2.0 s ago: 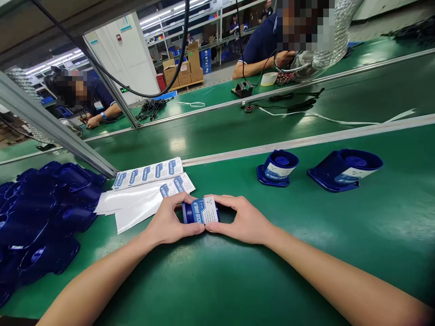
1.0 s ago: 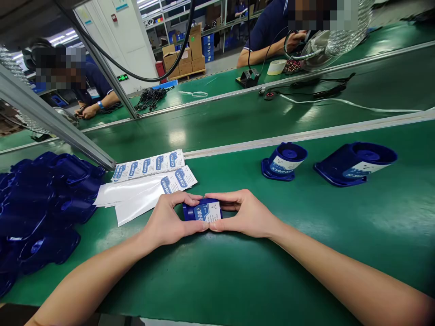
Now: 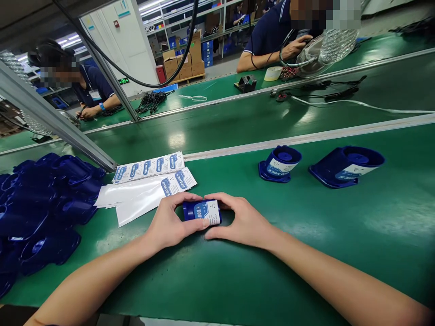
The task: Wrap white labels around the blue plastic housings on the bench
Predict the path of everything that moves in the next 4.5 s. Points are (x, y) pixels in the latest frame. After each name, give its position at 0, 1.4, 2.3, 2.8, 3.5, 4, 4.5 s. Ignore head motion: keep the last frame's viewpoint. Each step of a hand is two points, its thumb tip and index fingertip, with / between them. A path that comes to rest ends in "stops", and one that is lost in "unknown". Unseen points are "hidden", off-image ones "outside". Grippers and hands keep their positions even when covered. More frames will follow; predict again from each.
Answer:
blue plastic housing: (201, 213) (203, 220) (204, 226) (205, 226) (208, 233) (204, 224) (208, 222)
left hand: (208, 223)/(201, 198) (209, 231)/(208, 209) (212, 239)/(211, 219) (214, 236)/(213, 215) (203, 211)/(208, 203) (196, 230)/(197, 195) (223, 252)/(206, 198)
right hand: (205, 234)/(202, 199) (207, 231)/(211, 212) (212, 242)/(214, 220) (213, 240)/(214, 223) (208, 220)/(218, 224) (200, 236)/(197, 213) (198, 241)/(207, 214)

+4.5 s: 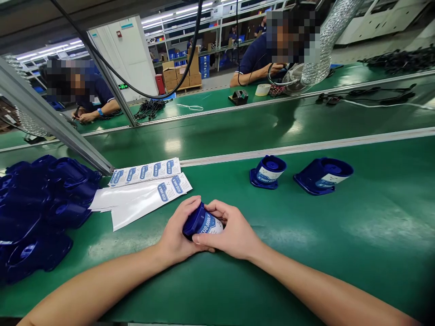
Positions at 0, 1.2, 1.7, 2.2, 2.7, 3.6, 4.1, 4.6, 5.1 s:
blue plastic housing: (203, 225) (207, 253) (205, 251) (211, 235) (193, 223) (198, 216) (197, 221) (196, 219) (202, 211)
left hand: (216, 254)/(201, 202) (208, 257)/(215, 234) (202, 268)/(209, 229) (199, 257)/(191, 197) (180, 207)/(186, 192) (205, 231)/(195, 195) (184, 225)/(188, 189) (202, 233)/(189, 191) (203, 229)/(188, 193)
right hand: (193, 243)/(202, 217) (209, 242)/(206, 231) (220, 255)/(208, 224) (218, 226)/(195, 201) (201, 226)/(195, 203) (204, 214)/(201, 196) (210, 218)/(200, 197) (202, 220)/(199, 200) (211, 195)/(211, 208)

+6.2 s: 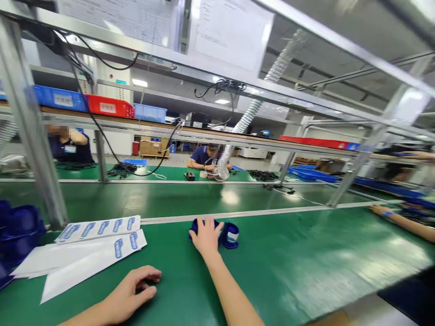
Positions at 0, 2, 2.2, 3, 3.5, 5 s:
blue plastic housing: hidden hidden hidden outside (148, 271) (149, 277)
white and blue label: hidden hidden (154, 268) (162, 240) (166, 227) (160, 227)
white label backing sheet: (94, 263) hidden (125, 256) (98, 254) stops

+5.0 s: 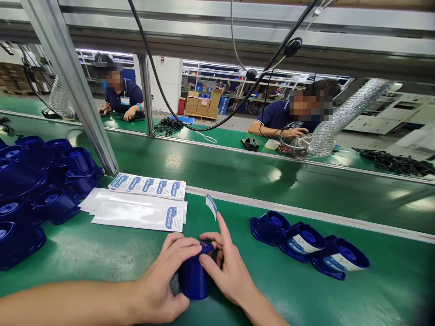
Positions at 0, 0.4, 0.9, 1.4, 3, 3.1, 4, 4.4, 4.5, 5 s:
blue plastic housing: (194, 271) (193, 263) (195, 264) (189, 253) (185, 253) stops
white and blue label: (211, 206) (204, 212) (207, 217) (217, 258) hidden (203, 262) stops
left hand: (180, 290)/(202, 251) (180, 286)/(195, 236) (192, 279)/(195, 240) (191, 272)/(194, 228) (195, 276)/(196, 227) stops
right hand: (201, 252)/(218, 214) (187, 302)/(213, 223) (188, 318)/(215, 224) (224, 250)/(230, 256) unknown

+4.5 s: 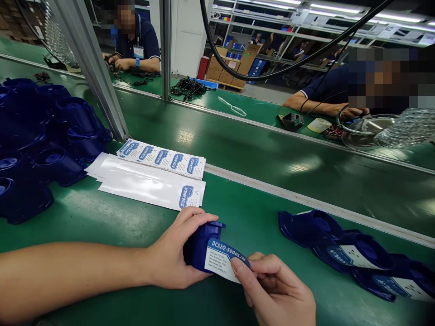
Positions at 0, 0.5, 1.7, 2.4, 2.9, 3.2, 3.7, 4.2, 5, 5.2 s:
blue plastic housing: (202, 246) (202, 246) (202, 246) (205, 250) (215, 260) (215, 262) (219, 265) (215, 233) (213, 244) (212, 248)
white and blue label: (225, 261) (225, 259) (224, 258) (224, 260) (226, 270) (225, 274) (227, 285) (223, 233) (219, 246) (219, 250)
left hand: (214, 271)/(222, 219) (213, 272)/(221, 219) (213, 273)/(221, 219) (209, 269)/(223, 225) (204, 269)/(231, 246) (204, 271)/(233, 248) (201, 269)/(233, 259) (218, 276)/(201, 211) (208, 260)/(214, 226) (209, 263)/(216, 235)
right hand: (234, 258)/(249, 277) (232, 256)/(248, 276) (231, 256)/(246, 273) (239, 251)/(246, 247) (209, 267)/(216, 228) (203, 285)/(217, 232) (212, 277)/(228, 255) (203, 265)/(232, 209) (213, 263)/(217, 224) (213, 266)/(217, 226)

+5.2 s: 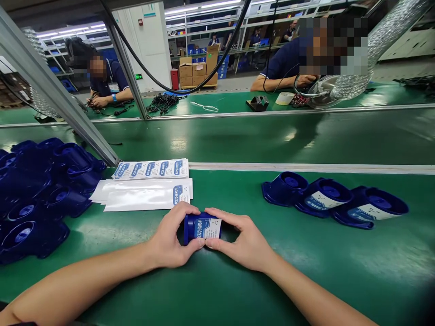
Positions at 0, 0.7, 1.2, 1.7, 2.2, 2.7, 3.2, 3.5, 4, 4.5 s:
blue plastic housing: (202, 228) (201, 234) (197, 240) (198, 241) (199, 240) (198, 239) (198, 243) (198, 248) (200, 248) (202, 251)
white and blue label: (207, 228) (207, 239) (206, 245) (203, 245) (202, 243) (203, 241) (203, 247) (201, 253) (205, 253) (205, 260)
left hand: (202, 240)/(201, 216) (205, 246)/(203, 228) (204, 237)/(208, 224) (200, 226)/(205, 210) (194, 229)/(203, 211) (195, 235)/(204, 214) (195, 234)/(201, 207) (194, 241)/(200, 205) (197, 264)/(206, 212) (197, 249)/(204, 211)
right hand: (206, 242)/(204, 211) (206, 251)/(202, 219) (206, 244)/(204, 231) (202, 228)/(207, 230) (191, 257)/(194, 231) (192, 256)/(195, 236) (191, 253)/(192, 231) (192, 253)/(187, 235) (188, 259)/(191, 245) (204, 244)/(199, 222)

